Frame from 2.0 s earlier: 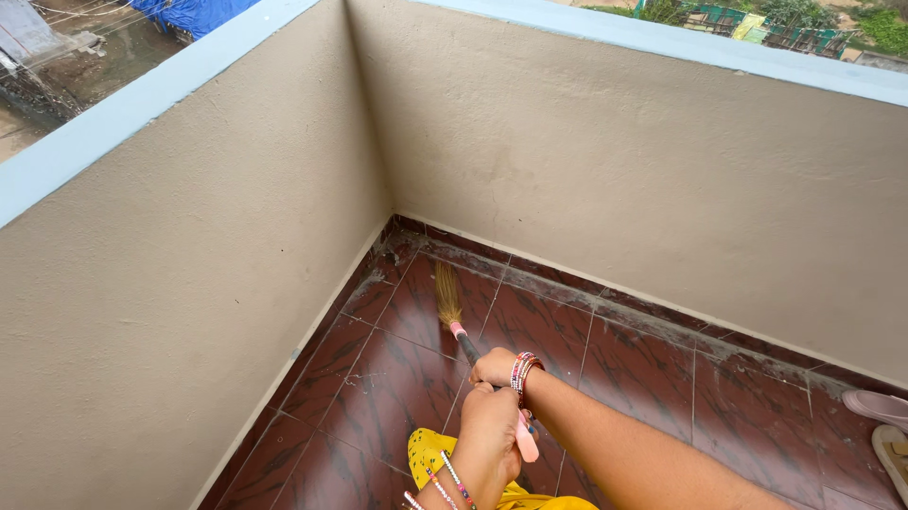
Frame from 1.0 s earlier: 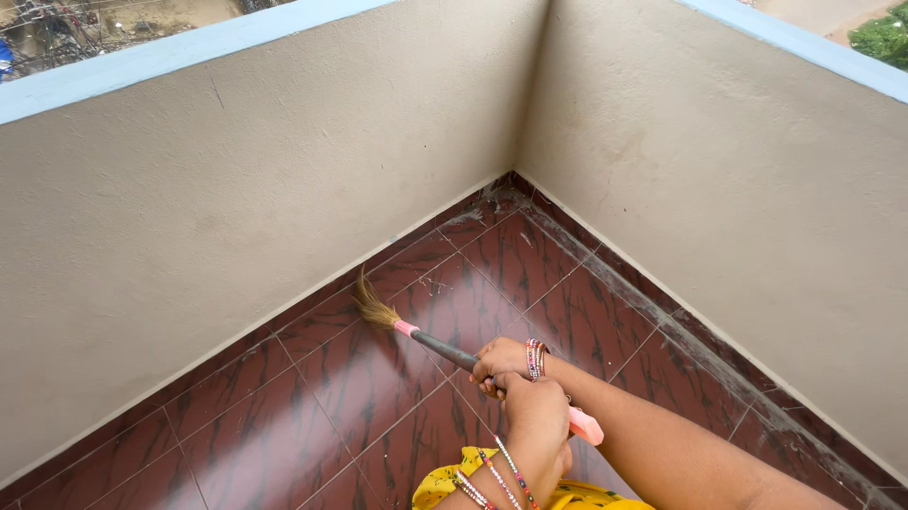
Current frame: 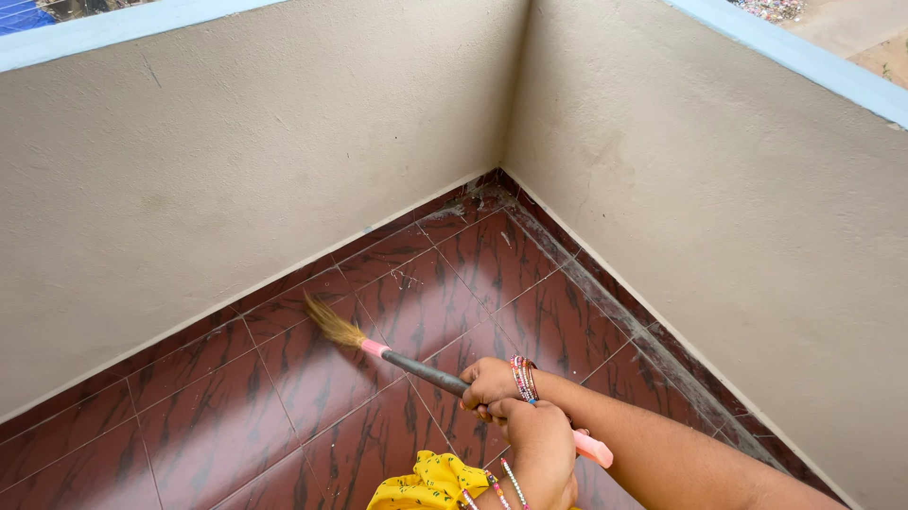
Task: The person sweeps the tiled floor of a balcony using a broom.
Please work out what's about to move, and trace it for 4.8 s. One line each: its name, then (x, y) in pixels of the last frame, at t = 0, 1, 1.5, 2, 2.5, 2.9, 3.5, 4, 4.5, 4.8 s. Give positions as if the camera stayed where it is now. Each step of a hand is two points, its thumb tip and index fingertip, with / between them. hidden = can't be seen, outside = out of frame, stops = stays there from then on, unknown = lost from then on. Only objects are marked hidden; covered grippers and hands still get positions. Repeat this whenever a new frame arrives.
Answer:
grass broom with pink and grey handle: (407, 364) (480, 327) (473, 387) (498, 355) (495, 329) (513, 365) (489, 284) (452, 289) (466, 234) (454, 271)
left hand: (539, 401)/(523, 393) (554, 403)/(549, 381) (563, 422)/(574, 422) (563, 415)/(566, 403) (579, 391)/(572, 384) (600, 400)/(610, 400) (557, 341)/(558, 333) (518, 313)/(520, 310) (501, 296)/(486, 274) (497, 301)/(504, 302)
right hand: (464, 407)/(467, 406) (504, 380)/(509, 380) (504, 425)/(511, 423) (514, 400)/(521, 391) (521, 380)/(526, 375) (542, 402)/(541, 395) (506, 331)/(514, 330) (478, 331)/(472, 325) (474, 286)/(482, 290) (473, 318)/(467, 311)

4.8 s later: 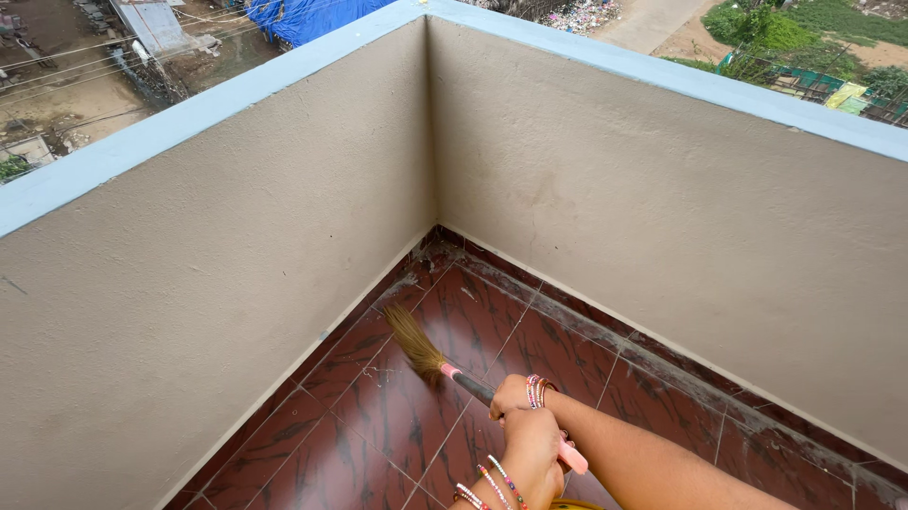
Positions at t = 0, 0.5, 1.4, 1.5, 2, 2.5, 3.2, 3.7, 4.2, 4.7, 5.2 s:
grass broom with pink and grey handle: (470, 384) (469, 353) (525, 326) (527, 318) (555, 372) (565, 318) (544, 338) (510, 307) (533, 333) (518, 311) (528, 337)
left hand: (545, 421)/(547, 415) (551, 421)/(531, 400) (604, 383)/(599, 362) (613, 379)/(607, 364) (671, 397)/(693, 400) (639, 376)/(639, 365) (611, 361)/(605, 355) (600, 357)/(564, 352) (595, 372)/(597, 368) (597, 369)/(587, 355) (590, 385)/(585, 378)
right hand: (501, 424)/(490, 417) (498, 398)/(509, 397) (547, 371)/(552, 368) (554, 367)/(561, 364) (589, 410)/(590, 405) (589, 362)/(589, 363) (551, 371)/(561, 374) (529, 347)/(537, 353) (544, 373)/(551, 371) (536, 362)/(541, 357) (542, 379)/(549, 378)

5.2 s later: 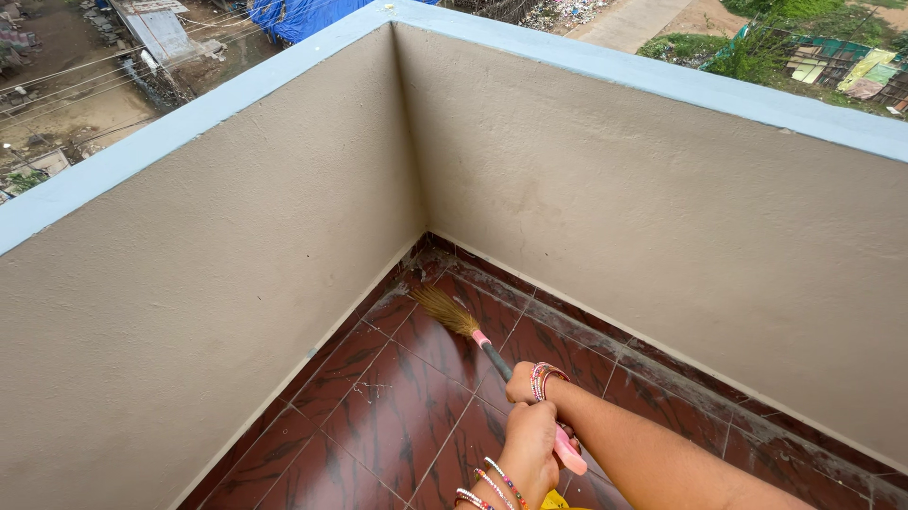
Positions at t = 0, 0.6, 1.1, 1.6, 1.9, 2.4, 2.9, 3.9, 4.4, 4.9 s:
grass broom with pink and grey handle: (495, 357) (478, 373) (441, 375) (459, 380) (428, 400) (402, 410) (412, 431) (427, 471) outside outside
left hand: (552, 414)/(548, 405) (538, 418)/(538, 412) (525, 428)/(512, 419) (524, 440)/(508, 425) (507, 453)/(496, 441) (502, 462)/(481, 443) (503, 480)/(493, 469) outside/(523, 504) outside outside
right hand: (513, 399)/(521, 397) (502, 406)/(508, 408) (480, 416)/(483, 415) (480, 422)/(491, 417) (462, 441)/(467, 431) (439, 447)/(447, 440) (454, 467)/(457, 455) (474, 495)/(481, 485) outside outside

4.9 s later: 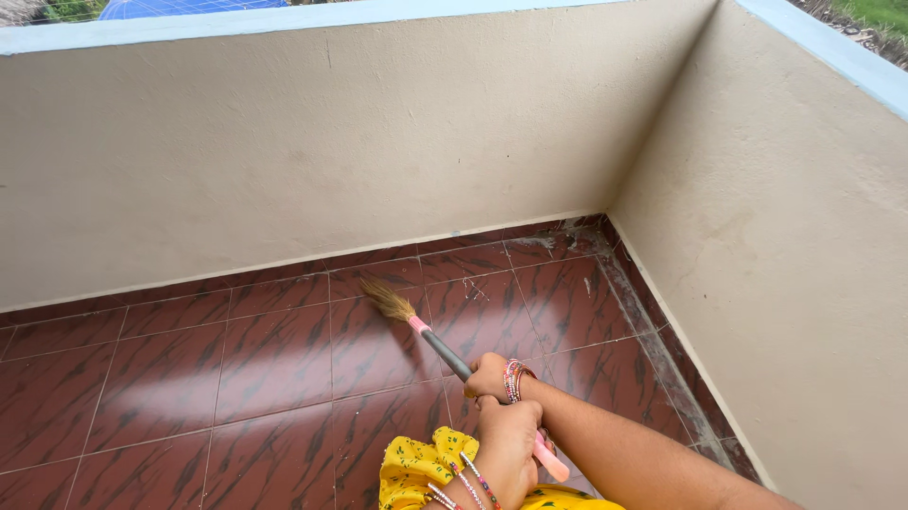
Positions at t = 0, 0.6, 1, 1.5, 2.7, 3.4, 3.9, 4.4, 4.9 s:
grass broom with pink and grey handle: (441, 348) (434, 359) (364, 392) (372, 357) (303, 370) (335, 368) (221, 405) (265, 381) (216, 405)
left hand: (538, 412)/(514, 390) (495, 423)/(479, 411) (443, 436)/(424, 419) (438, 437)/(420, 403) (388, 423)/(349, 396) (385, 398)/(384, 391) (324, 423)/(307, 415) (303, 424)/(297, 415) (296, 430)/(285, 412)
right hand: (469, 393)/(474, 390) (456, 397)/(459, 396) (400, 428)/(406, 420) (401, 401)/(409, 394) (341, 403)/(352, 399) (362, 398)/(374, 389) (281, 431)/(290, 424) (293, 413)/(311, 401) (261, 438)/(271, 430)

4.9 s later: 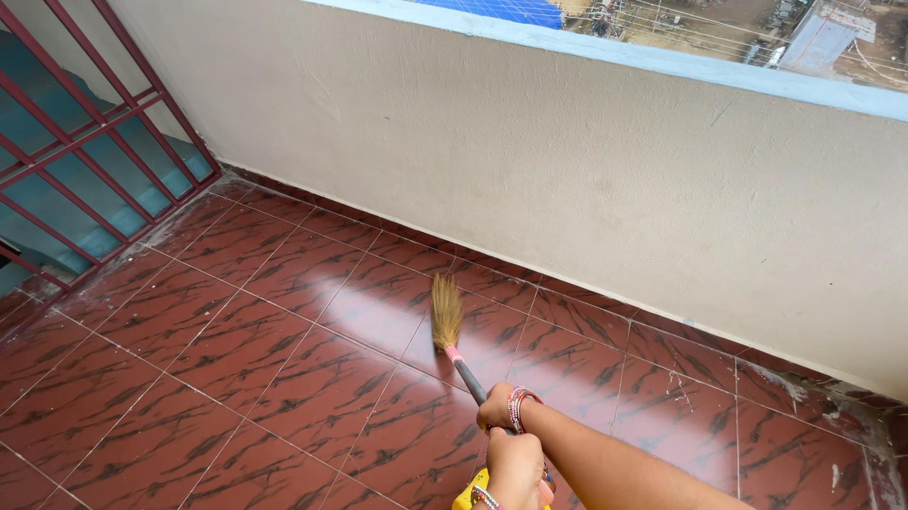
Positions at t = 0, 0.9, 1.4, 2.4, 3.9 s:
grass broom with pink and grey handle: (467, 375) (497, 333) (461, 325) (447, 333) (434, 308)
left hand: (529, 448)/(519, 421) (550, 386)/(545, 377) (542, 369)/(528, 353) (525, 365)/(510, 350) (520, 355)/(500, 355)
right hand: (484, 426)/(489, 423) (508, 378)/(514, 372) (483, 366)/(485, 361) (472, 372)/(474, 369) (460, 351)/(463, 349)

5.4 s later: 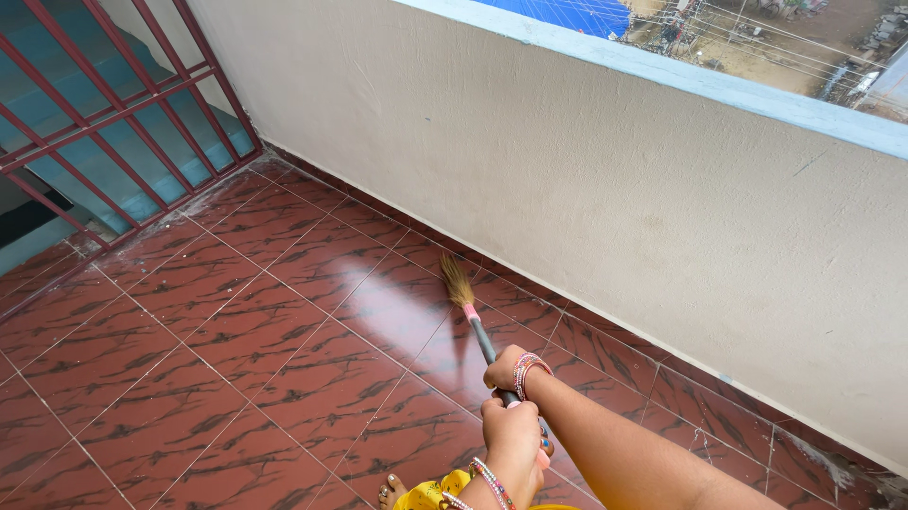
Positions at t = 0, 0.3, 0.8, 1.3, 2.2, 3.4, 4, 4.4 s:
grass broom with pink and grey handle: (482, 337) (478, 357) (436, 343) (495, 344) (439, 338) (434, 345) (492, 351) (452, 357)
left hand: (533, 409)/(519, 400) (532, 420)/(517, 411) (517, 410)/(493, 403) (533, 406)/(527, 403) (523, 411)/(497, 400) (523, 410)/(503, 400) (538, 407)/(521, 402) (512, 413)/(492, 407)
right hand: (490, 383)/(494, 382) (490, 401)/(498, 397) (457, 389)/(462, 387) (495, 385)/(505, 383) (462, 384)/(468, 383) (461, 390)/(467, 387) (495, 391)/(507, 388) (468, 401)/(476, 396)

